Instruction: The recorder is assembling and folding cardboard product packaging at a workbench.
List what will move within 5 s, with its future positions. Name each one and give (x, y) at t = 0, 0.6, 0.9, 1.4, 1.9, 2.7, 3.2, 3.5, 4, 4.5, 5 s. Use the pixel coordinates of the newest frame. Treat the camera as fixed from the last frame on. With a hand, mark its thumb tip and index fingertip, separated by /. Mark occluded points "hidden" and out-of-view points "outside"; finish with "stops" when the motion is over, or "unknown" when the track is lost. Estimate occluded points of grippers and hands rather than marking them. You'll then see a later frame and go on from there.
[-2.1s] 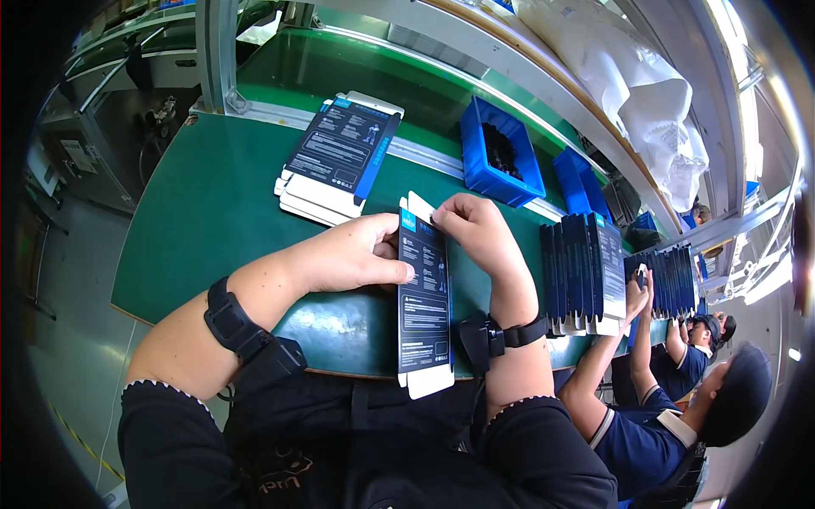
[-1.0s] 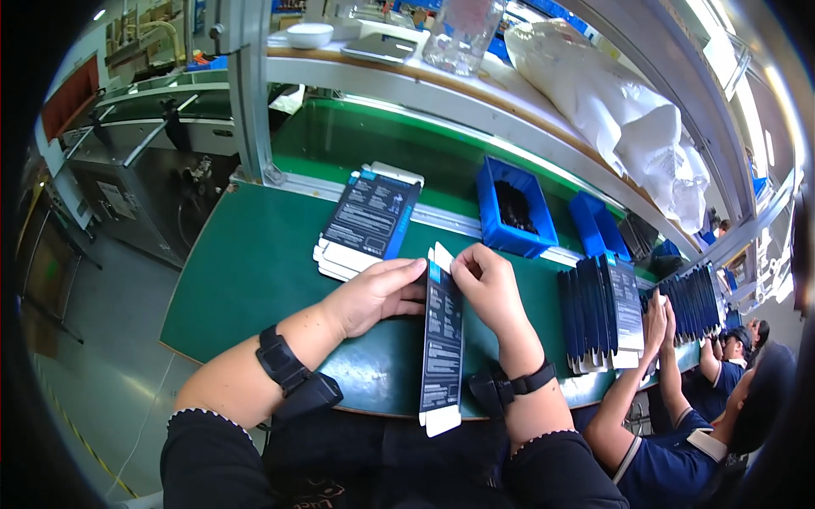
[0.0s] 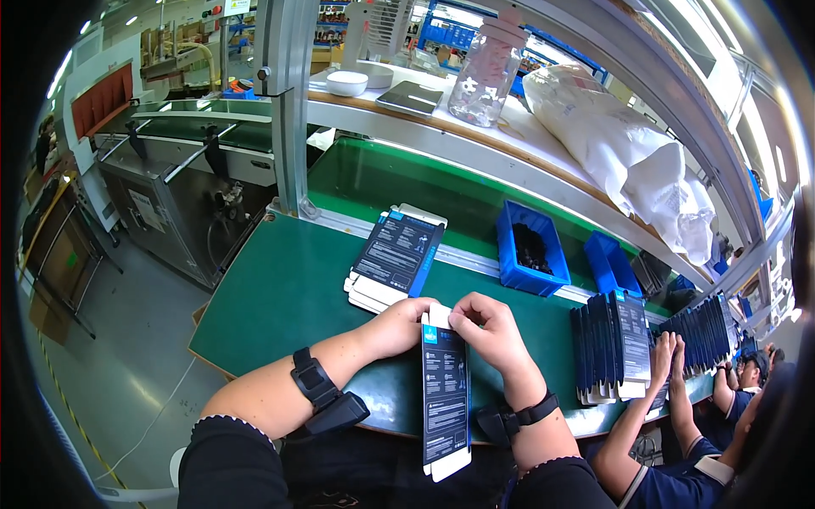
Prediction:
dark blue printed cardboard box: (446, 392) (439, 381) (438, 379) (437, 376) (447, 369) (455, 363) (472, 317) (456, 301) (444, 316) (442, 335) (440, 347)
small black plastic hang tab: hidden (451, 302) (451, 305) (449, 303) (463, 296) (467, 294) hidden hidden hidden hidden (450, 284)
left hand: (443, 327)/(451, 324) (438, 305)/(447, 306) (435, 304)/(446, 302) (429, 305)/(438, 300) (433, 295)/(449, 286) (441, 303)/(452, 292) (460, 336)/(478, 349) (456, 318)/(468, 314) (421, 276)/(405, 237) (415, 274)/(417, 270) (425, 287)/(424, 279)
right hand: (453, 317)/(458, 319) (469, 291)/(461, 280) (467, 293)/(452, 292) (465, 297)/(459, 289) (475, 293)/(471, 282) (474, 292)/(478, 275) (527, 273)/(515, 268) (493, 278)/(485, 274) (472, 291)/(478, 268) (468, 291)/(471, 279) (478, 294)/(484, 292)

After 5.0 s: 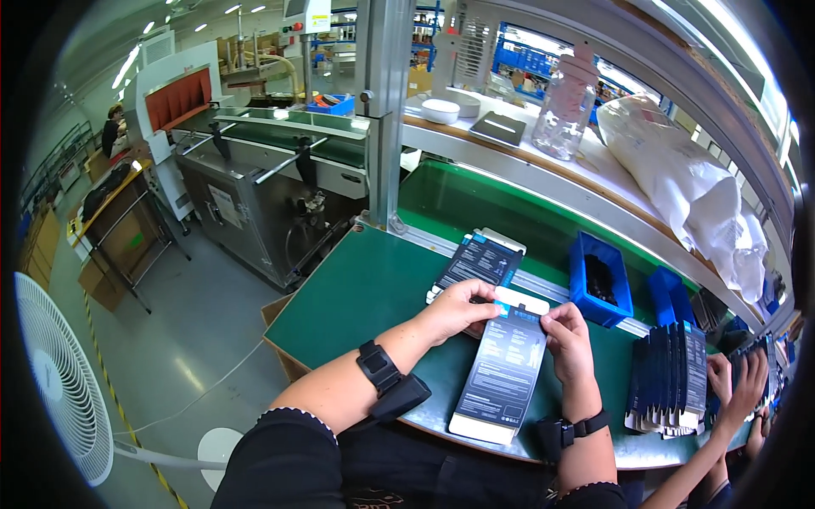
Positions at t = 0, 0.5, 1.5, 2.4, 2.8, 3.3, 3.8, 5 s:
dark blue printed cardboard box: (506, 365) (505, 371) (532, 340) (533, 336) (531, 334) (534, 336) (558, 341) (517, 387)
left hand: (499, 307)/(498, 300) (504, 310)/(508, 291) (514, 392)/(530, 311) (496, 379)/(528, 322) (496, 381)/(525, 321) (507, 385)/(528, 323) (520, 337)/(524, 338) (510, 315)/(515, 307)
right hand: (546, 318)/(552, 317) (543, 321)/(552, 301) (574, 304)/(565, 297) (574, 305)/(565, 291) (558, 321)/(565, 288) (561, 322)/(563, 291) (594, 299)/(597, 287) (527, 344)/(523, 317)

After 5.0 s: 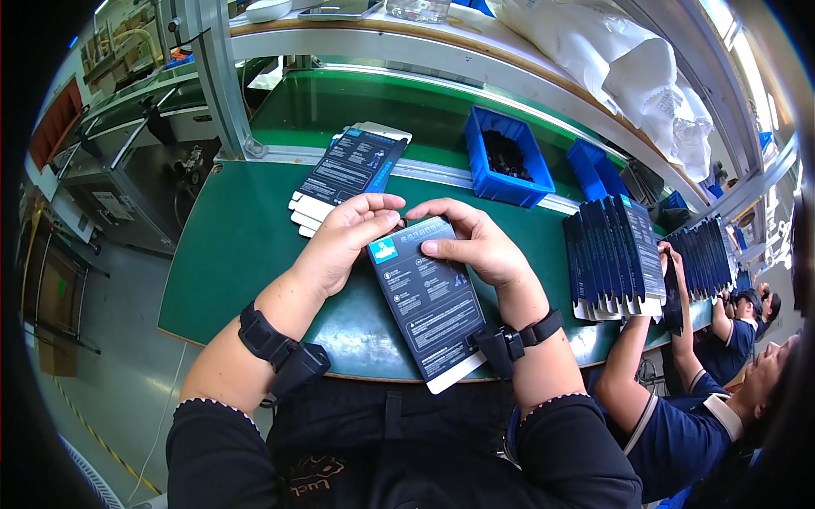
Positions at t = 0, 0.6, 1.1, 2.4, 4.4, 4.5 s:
dark blue printed cardboard box: (429, 300) (428, 299) (426, 302) (401, 184) hidden hidden
left hand: (395, 215)/(403, 204) (396, 218)/(399, 221) (393, 217)/(398, 220) (369, 184)/(382, 196) (343, 192)/(312, 165) (346, 194)/(315, 165)
right hand: (425, 247)/(414, 214) (423, 249)/(412, 215) (421, 248)/(407, 223) (426, 239)/(415, 234) (524, 146)/(523, 143) (525, 142)/(526, 139)

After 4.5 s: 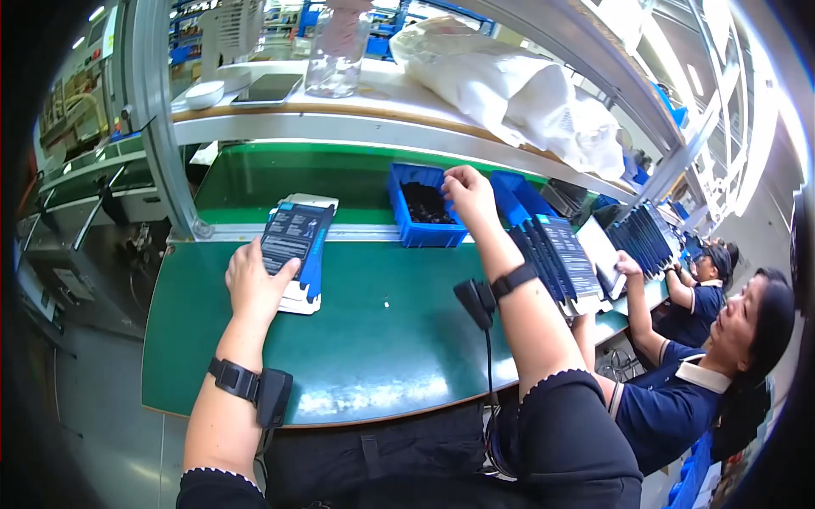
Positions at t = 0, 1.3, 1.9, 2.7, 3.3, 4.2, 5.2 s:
dark blue printed cardboard box: (295, 247) (326, 275) (348, 304) (355, 335) (355, 339) (357, 341) (363, 357)
small black plastic hang tab: hidden hidden (406, 212) (374, 260) hidden hidden hidden
left hand: (290, 264)/(259, 241) (315, 259)/(333, 256) (345, 297)/(351, 269) (359, 331)/(367, 298) (359, 336)/(370, 302) (366, 336)/(373, 305) (350, 290)/(359, 291)
right hand: (441, 188)/(442, 185) (432, 206)/(433, 199) (410, 215)/(406, 206) (378, 263)/(376, 255) (381, 270)/(386, 275) (377, 271)/(383, 275) (368, 282)/(373, 282)

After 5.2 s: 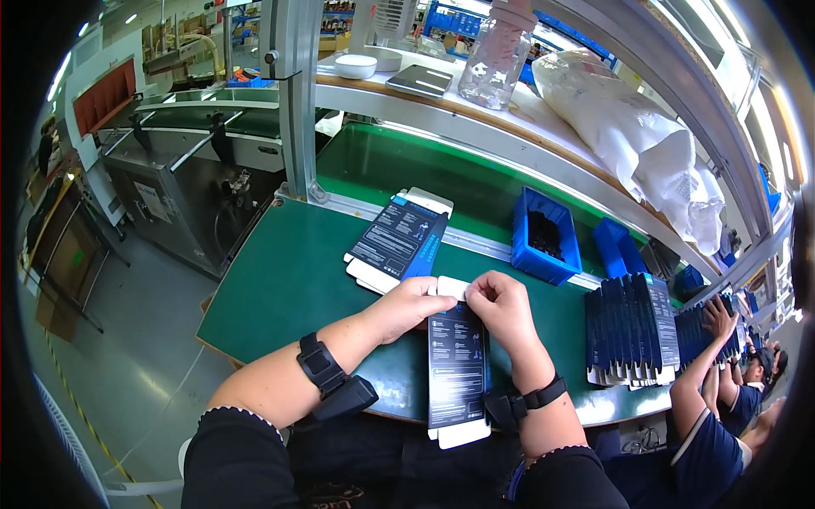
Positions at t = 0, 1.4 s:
left hand: (455, 296)/(460, 299) (451, 313)/(460, 310)

